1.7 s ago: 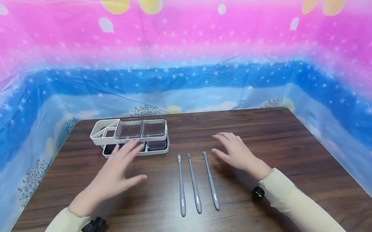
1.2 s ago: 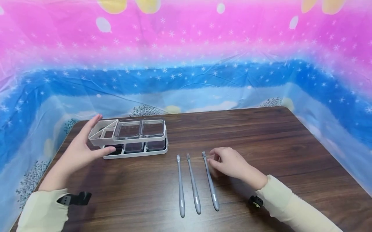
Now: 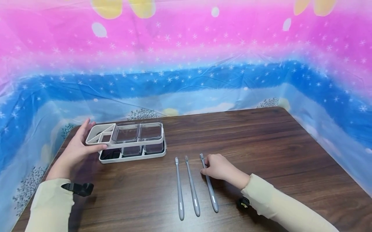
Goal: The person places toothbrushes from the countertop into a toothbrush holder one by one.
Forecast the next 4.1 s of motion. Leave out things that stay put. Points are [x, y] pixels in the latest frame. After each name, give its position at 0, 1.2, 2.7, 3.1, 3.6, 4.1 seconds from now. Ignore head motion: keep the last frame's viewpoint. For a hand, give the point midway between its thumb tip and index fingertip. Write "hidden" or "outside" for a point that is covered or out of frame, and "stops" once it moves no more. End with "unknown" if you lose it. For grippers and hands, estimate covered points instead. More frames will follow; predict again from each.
gray toothbrush: [209, 183] [209, 182] [163, 133] [138, 128] [119, 117] [109, 109]
right hand: [200, 166] [201, 167] [156, 121] [133, 116] [118, 103] [110, 98]

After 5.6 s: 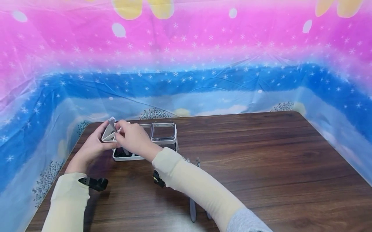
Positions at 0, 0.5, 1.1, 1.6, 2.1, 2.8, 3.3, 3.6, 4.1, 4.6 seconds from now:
right hand: [117, 131] [116, 132] [113, 132] [112, 132] [124, 126] [171, 119] [190, 122] [196, 135] [197, 155] [197, 165]

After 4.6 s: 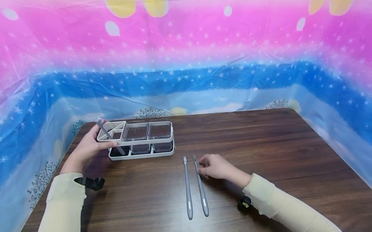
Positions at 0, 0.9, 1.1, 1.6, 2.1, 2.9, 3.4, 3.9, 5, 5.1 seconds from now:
gray toothbrush: [201, 186] [201, 185] [201, 185] [203, 182] [202, 152] [178, 131] [161, 124] [139, 116] [114, 122] [114, 125]
right hand: [194, 163] [192, 166] [192, 166] [193, 162] [194, 135] [172, 116] [155, 110] [137, 101] [112, 108] [112, 111]

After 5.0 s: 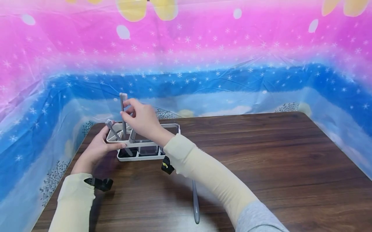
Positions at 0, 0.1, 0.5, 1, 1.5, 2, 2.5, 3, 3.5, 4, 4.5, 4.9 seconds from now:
gray toothbrush: [124, 124] [123, 126] [124, 132] [126, 134] [126, 136] stops
right hand: [122, 110] [121, 113] [121, 124] [123, 129] [124, 132] [124, 134] [135, 128] [162, 122] [185, 119] [195, 130] [194, 160] [192, 169]

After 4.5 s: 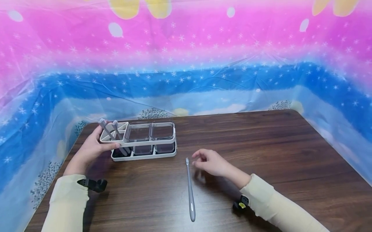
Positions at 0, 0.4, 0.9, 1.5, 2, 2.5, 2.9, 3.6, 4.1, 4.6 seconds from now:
gray toothbrush: [190, 189] [190, 189] [190, 189] [192, 189] [194, 189] [194, 160] [190, 132] [162, 111] [143, 102] [125, 103]
right hand: [189, 159] [187, 168] [185, 169] [185, 170] [187, 171] [187, 143] [184, 117] [159, 99] [144, 94] [127, 96]

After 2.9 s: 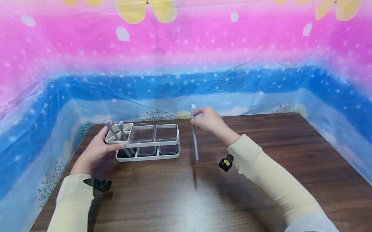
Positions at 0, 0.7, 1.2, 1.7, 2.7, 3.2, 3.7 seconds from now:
gray toothbrush: [194, 133] [167, 113] [149, 104] [133, 105] [127, 131] stops
right hand: [188, 119] [164, 101] [149, 96] [132, 98] [126, 126] [126, 127] [126, 130]

